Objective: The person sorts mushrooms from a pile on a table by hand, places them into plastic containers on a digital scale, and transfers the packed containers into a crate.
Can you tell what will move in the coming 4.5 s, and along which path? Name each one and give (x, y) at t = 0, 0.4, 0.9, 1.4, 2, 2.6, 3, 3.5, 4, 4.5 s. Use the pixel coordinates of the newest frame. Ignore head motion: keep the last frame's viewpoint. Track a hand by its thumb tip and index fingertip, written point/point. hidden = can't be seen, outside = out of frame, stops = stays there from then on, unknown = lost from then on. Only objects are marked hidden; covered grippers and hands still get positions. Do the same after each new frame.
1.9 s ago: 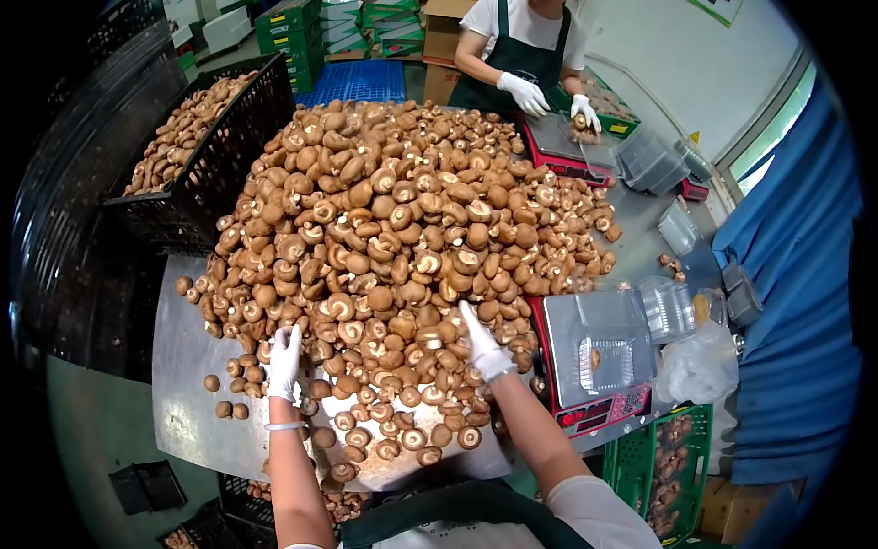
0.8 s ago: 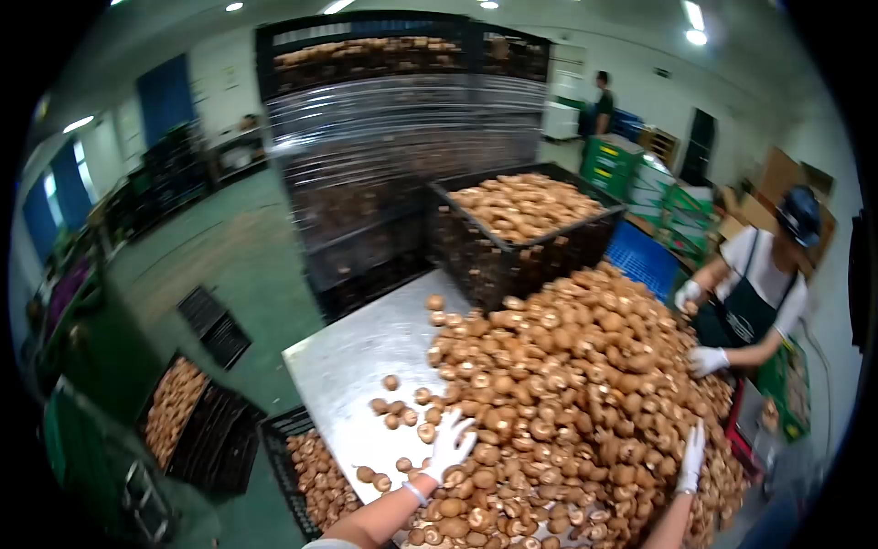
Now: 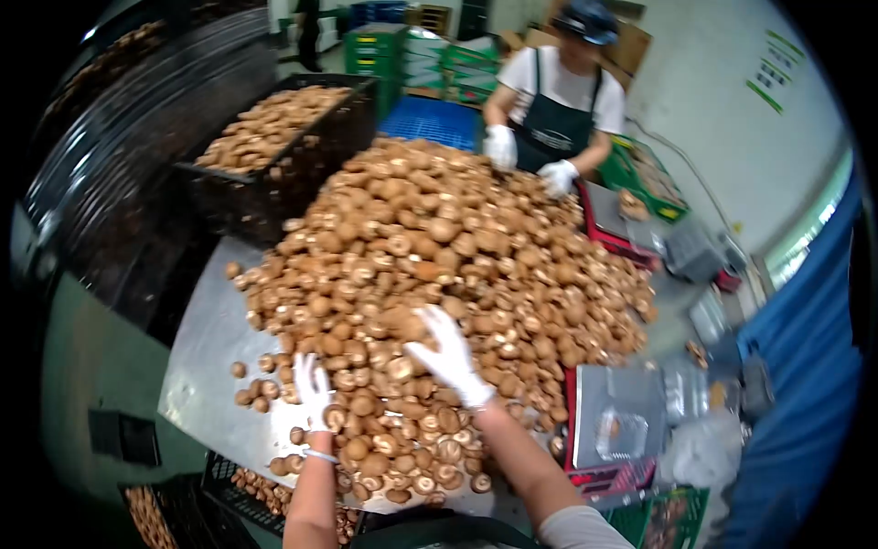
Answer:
handful of brown mushrooms: hidden hidden hidden hidden hidden hidden hidden (340, 393) (350, 425) (343, 456)
left hand: (320, 370)/(310, 356) (312, 367)/(300, 352) (316, 366)/(307, 353) (315, 379)/(304, 360) (347, 478)/(342, 457) (281, 473)/(283, 455) (348, 472)/(342, 450) (270, 442)/(285, 434) (285, 465)/(284, 438) (262, 446)/(293, 436)
right hand: (407, 346)/(419, 310) (540, 279)/(553, 262) (521, 325)/(531, 308) (515, 405)/(529, 375) (482, 496)/(492, 480) (395, 479)/(388, 457) (363, 472)/(371, 441) (348, 438)/(333, 408) (350, 427)/(347, 403) (342, 452)/(325, 434)

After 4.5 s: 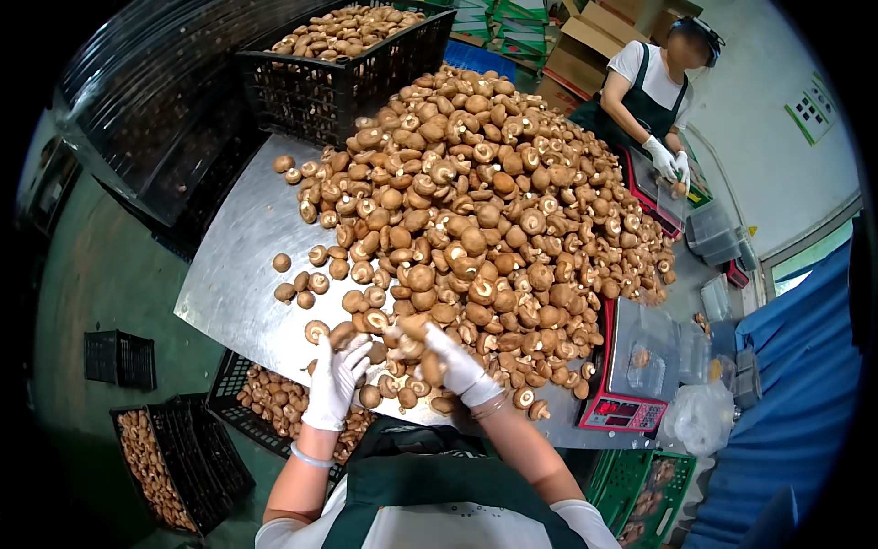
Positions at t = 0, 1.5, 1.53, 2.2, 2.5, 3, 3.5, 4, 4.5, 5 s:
handful of brown mushrooms: (418, 346) (415, 356) (415, 356) (672, 355) (665, 363) (655, 375) stops
handful of brown mushrooms: hidden hidden hidden hidden hidden hidden (451, 269) (454, 230) (488, 265) (489, 212)
pair of brown mushrooms: hidden hidden hidden hidden hidden hidden hidden hidden (415, 223) (393, 223)
left hand: (319, 337)/(349, 329) (377, 344)/(375, 313) (376, 345)/(375, 314) (309, 355)/(320, 345) (373, 318)/(371, 300) (421, 307)/(416, 282) (347, 299)/(353, 288) (364, 373)/(379, 371) (412, 230)/(414, 203) (398, 219)/(400, 201)
right hand: (421, 339)/(396, 324) (426, 345)/(396, 326) (428, 344)/(395, 328) (665, 349)/(678, 341) (649, 331)/(659, 321) (465, 252)/(471, 220) (437, 279)/(452, 260) (455, 236)/(458, 209) (502, 239)/(487, 226) (482, 204)/(482, 187)

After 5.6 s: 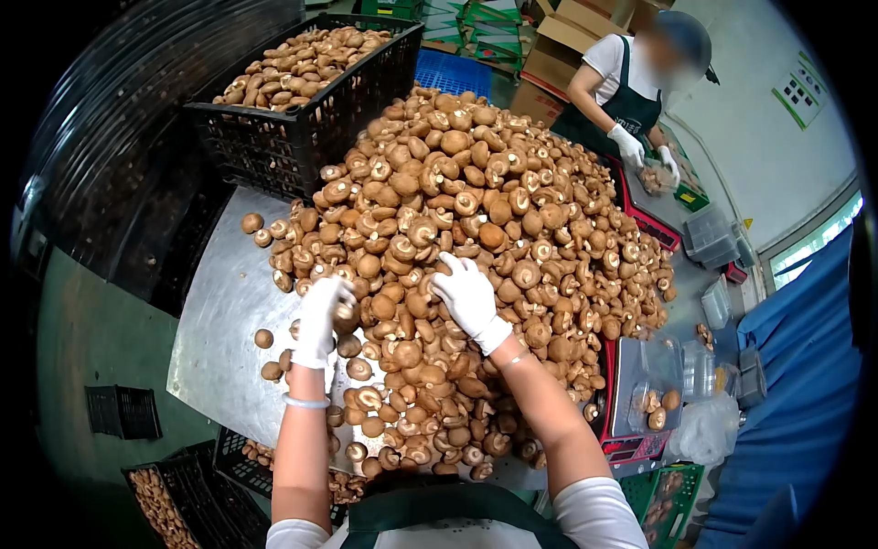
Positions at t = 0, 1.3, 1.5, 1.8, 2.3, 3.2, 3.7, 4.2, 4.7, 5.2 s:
handful of brown mushrooms: (443, 279) (648, 402) (674, 403) (676, 402) (653, 404) (653, 404) (653, 404) (653, 404) hidden hidden
pair of brown mushrooms: (344, 313) (606, 391) (634, 395) (652, 407) (648, 402) stops
handful of brown mushrooms: hidden hidden hidden hidden hidden (484, 358) (552, 347) (610, 387) (669, 402) (665, 396)
large brown mushroom: hidden hidden hidden hidden hidden (453, 358) (478, 376) (563, 387) (638, 404) (704, 398)
left hand: (338, 283)/(347, 288) (633, 380)/(639, 366) (656, 386)/(662, 377) (670, 400)/(675, 388) (635, 427)/(627, 408) (461, 366)/(454, 343) (468, 375)/(479, 359) (546, 378)/(574, 380) (628, 397)/(643, 399) (304, 497)/(298, 463)
right hand: (438, 288)/(437, 281) (683, 407)/(669, 390) (691, 413)/(696, 399) (714, 408)/(702, 394) (675, 446)/(670, 417) (499, 379)/(500, 351) (559, 363)/(563, 340) (642, 387)/(625, 381) (696, 402)/(692, 391) (706, 396)/(696, 385)

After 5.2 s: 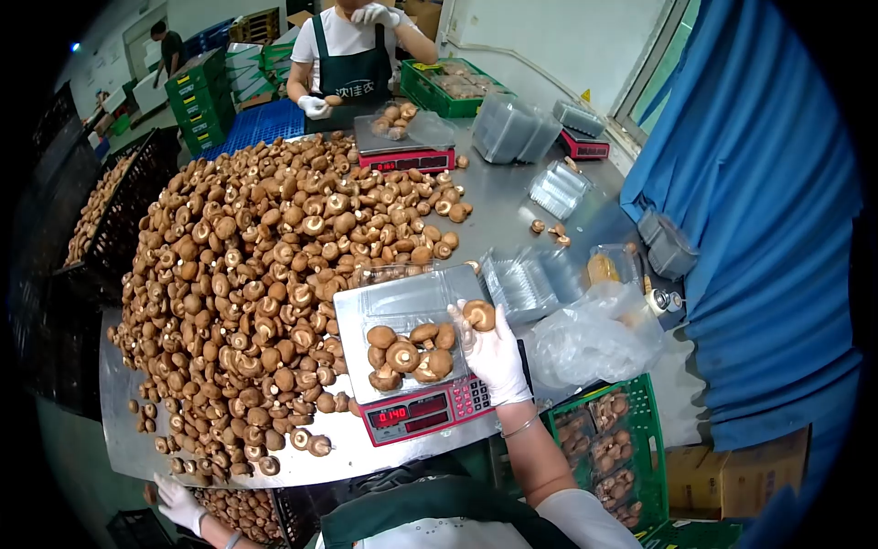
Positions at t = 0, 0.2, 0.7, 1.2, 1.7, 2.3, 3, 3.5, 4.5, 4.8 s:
clear plastic clamshell container: (410, 340) (410, 340) (410, 340) (410, 340) (410, 340) (410, 340) (406, 338) (405, 349) (610, 477) hidden
large brown mushroom: (477, 316) (469, 317) (370, 333) (370, 333) (370, 333) (370, 333) (370, 333) (374, 336) hidden hidden
left hand: (155, 498)/(154, 478) (167, 492)/(167, 472) (187, 432)/(197, 416) (314, 418)/(322, 406) (275, 372)/(258, 349) (331, 360)/(321, 330) (378, 392)/(382, 373) (349, 391)/(354, 376) (463, 414)/(469, 397) (455, 429)/(463, 414)
right hand: (505, 308)/(470, 302) (494, 309)/(452, 308) (457, 337)/(461, 312) (399, 338)/(394, 316) (430, 349)/(430, 318) (449, 346)/(453, 325) (462, 332)/(466, 311) (461, 344)/(465, 327) (640, 475)/(636, 478) (618, 366)/(618, 364)

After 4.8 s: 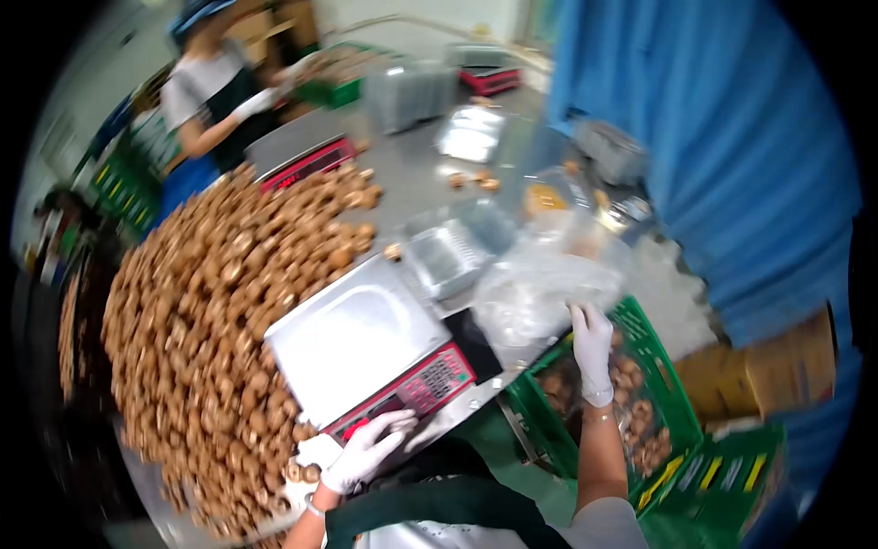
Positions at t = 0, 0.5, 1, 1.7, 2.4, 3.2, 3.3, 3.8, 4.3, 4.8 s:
clear plastic clamshell container: hidden (439, 255) (370, 310) (350, 321) stops
handful of brown mushrooms: hidden hidden hidden hidden hidden (188, 446) (189, 445) (198, 455) (287, 366) (353, 335)
handful of brown mushrooms: hidden hidden hidden hidden (273, 419) (210, 426) (213, 425) (203, 422) (316, 351) (370, 335)
left hand: (403, 435)/(411, 416) (344, 485)/(346, 467) (321, 488)/(322, 472) (204, 466)/(187, 456) (192, 471)/(181, 457) (193, 462)/(173, 448) (193, 460)/(174, 447) (159, 458)/(171, 444) (217, 366)/(248, 352) (309, 368)/(296, 341)
right hand: (575, 311)/(576, 309) (440, 273)/(455, 275) (390, 349)/(397, 342) (251, 432)/(237, 424) (267, 442)/(246, 416) (207, 455)/(190, 433) (209, 454)/(194, 431) (191, 439)/(185, 421) (286, 342)/(280, 321) (347, 330)/(346, 307)

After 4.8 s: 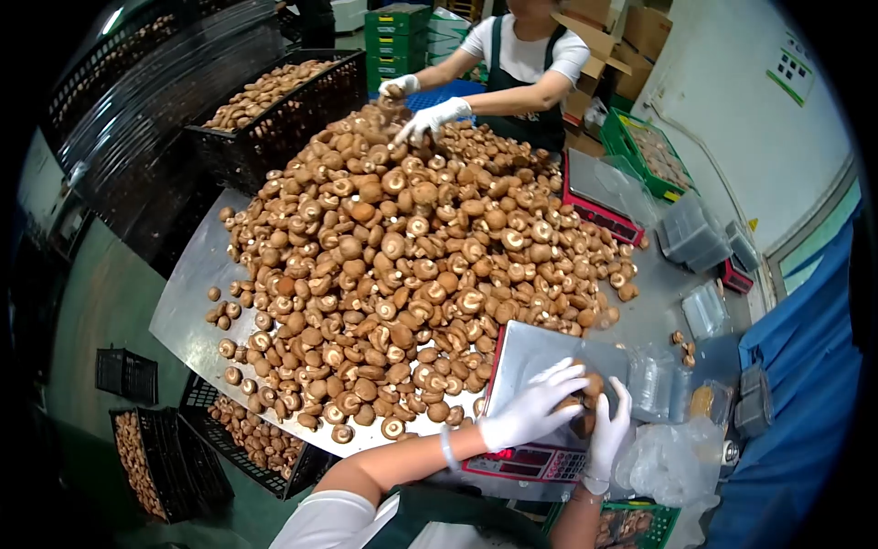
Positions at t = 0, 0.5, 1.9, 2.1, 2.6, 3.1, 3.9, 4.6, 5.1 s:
clear plastic clamshell container: (604, 391) (604, 391) (604, 391) (604, 391) (604, 391) (604, 391) (604, 391) (604, 391) (586, 395)
handful of brown mushrooms: (582, 395) (565, 389) (565, 389) (565, 389) (565, 389) (565, 389) (565, 389) (565, 389) (551, 396)
handful of brown mushrooms: (591, 406) (585, 413) (585, 413) (585, 413) (585, 413) (585, 413) (585, 413) (585, 413) (578, 421)
handful of brown mushrooms: hidden hidden (361, 269) (355, 269) (304, 228) (337, 241) (614, 392) (602, 404) (592, 395)
pair of brown mushrooms: hidden hidden hidden hidden (251, 244) (269, 261) (517, 364) hidden hidden
left hand: (570, 404)/(578, 377) (362, 333)/(367, 319) (236, 288)/(234, 272) (183, 355)/(178, 342) (259, 252)/(254, 240) (260, 246)/(274, 242) (514, 347)/(529, 331) (274, 372)/(266, 356) (489, 393)/(492, 374)
right hand: (602, 398)/(612, 381) (397, 292)/(408, 258) (353, 285)/(353, 257) (338, 276)/(344, 255) (290, 236)/(298, 201) (340, 215)/(332, 206) (637, 397)/(633, 357) (661, 422)/(662, 408) (644, 406)/(651, 388)

